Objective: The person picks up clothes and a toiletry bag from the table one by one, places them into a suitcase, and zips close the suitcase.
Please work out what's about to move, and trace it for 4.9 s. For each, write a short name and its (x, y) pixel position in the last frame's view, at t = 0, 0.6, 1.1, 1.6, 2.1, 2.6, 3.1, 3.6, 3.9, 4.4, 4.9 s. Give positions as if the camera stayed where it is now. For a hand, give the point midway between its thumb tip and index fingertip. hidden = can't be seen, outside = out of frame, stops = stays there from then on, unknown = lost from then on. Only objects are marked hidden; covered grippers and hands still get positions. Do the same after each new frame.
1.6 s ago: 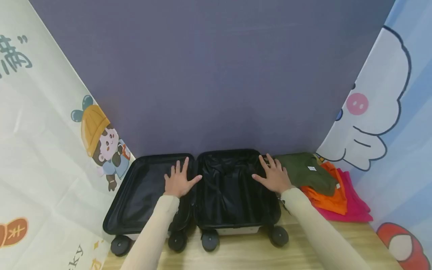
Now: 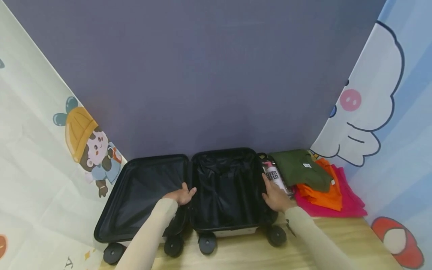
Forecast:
dark green folded shirt: (300, 167) (300, 167) (300, 167) (300, 167) (300, 167) (300, 167) (299, 167) (298, 162) (294, 160) (294, 156) (295, 156)
right hand: (266, 185) (265, 185) (271, 178) (292, 178) (297, 182) (299, 180) (303, 176) (307, 169) (309, 165) (313, 157) (315, 150)

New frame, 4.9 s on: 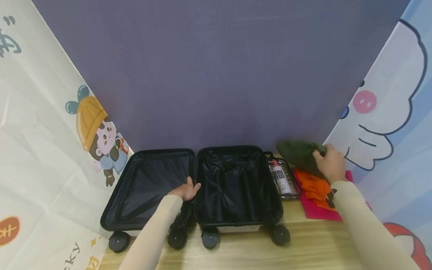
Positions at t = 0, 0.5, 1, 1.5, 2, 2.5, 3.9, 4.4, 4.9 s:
dark green folded shirt: (304, 157) (300, 156) (295, 155) (286, 149) (276, 147) (267, 146) (254, 148) (252, 150) (245, 156)
right hand: (324, 151) (321, 146) (315, 142) (305, 132) (293, 128) (284, 126) (266, 131) (266, 134) (256, 144)

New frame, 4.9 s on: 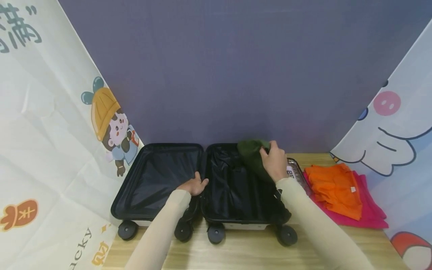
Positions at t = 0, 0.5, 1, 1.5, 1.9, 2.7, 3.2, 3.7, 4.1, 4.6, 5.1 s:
dark green folded shirt: (254, 157) (244, 165) (241, 173) (242, 181) (238, 184) (238, 186) stops
right hand: (267, 145) (253, 158) (238, 176) (232, 190) (228, 202) (230, 210) (231, 206) (246, 184) (273, 171) (313, 176) (320, 189)

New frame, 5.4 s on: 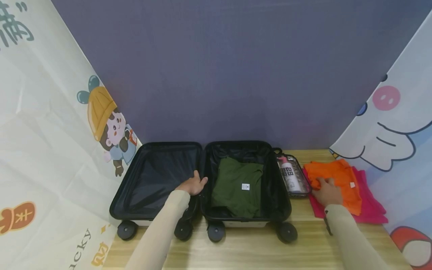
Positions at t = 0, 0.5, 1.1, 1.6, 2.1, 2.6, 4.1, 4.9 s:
right hand: (319, 187) (319, 187) (324, 185) (329, 183) (335, 184) (332, 188) (343, 185) (347, 190)

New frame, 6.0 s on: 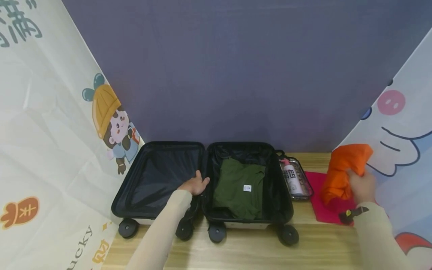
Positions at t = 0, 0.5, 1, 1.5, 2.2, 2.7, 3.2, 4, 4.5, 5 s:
orange folded shirt: (345, 173) (340, 166) (334, 161) (328, 158) (320, 153) (313, 152) (308, 152) (303, 151) (297, 152) (289, 153)
right hand: (355, 172) (347, 161) (342, 156) (337, 152) (328, 148) (321, 147) (315, 147) (310, 146) (303, 147) (295, 147)

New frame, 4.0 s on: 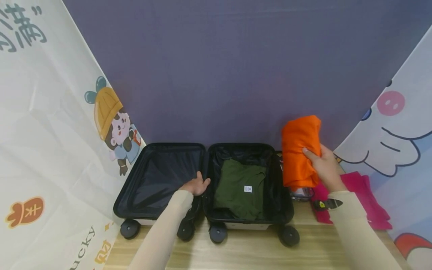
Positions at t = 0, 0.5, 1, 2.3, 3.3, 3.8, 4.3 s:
orange folded shirt: (301, 151) (295, 153) (287, 154) (276, 157) (270, 160) (267, 162) (262, 166)
right hand: (308, 147) (301, 147) (294, 148) (281, 152) (276, 156) (273, 158) (267, 162)

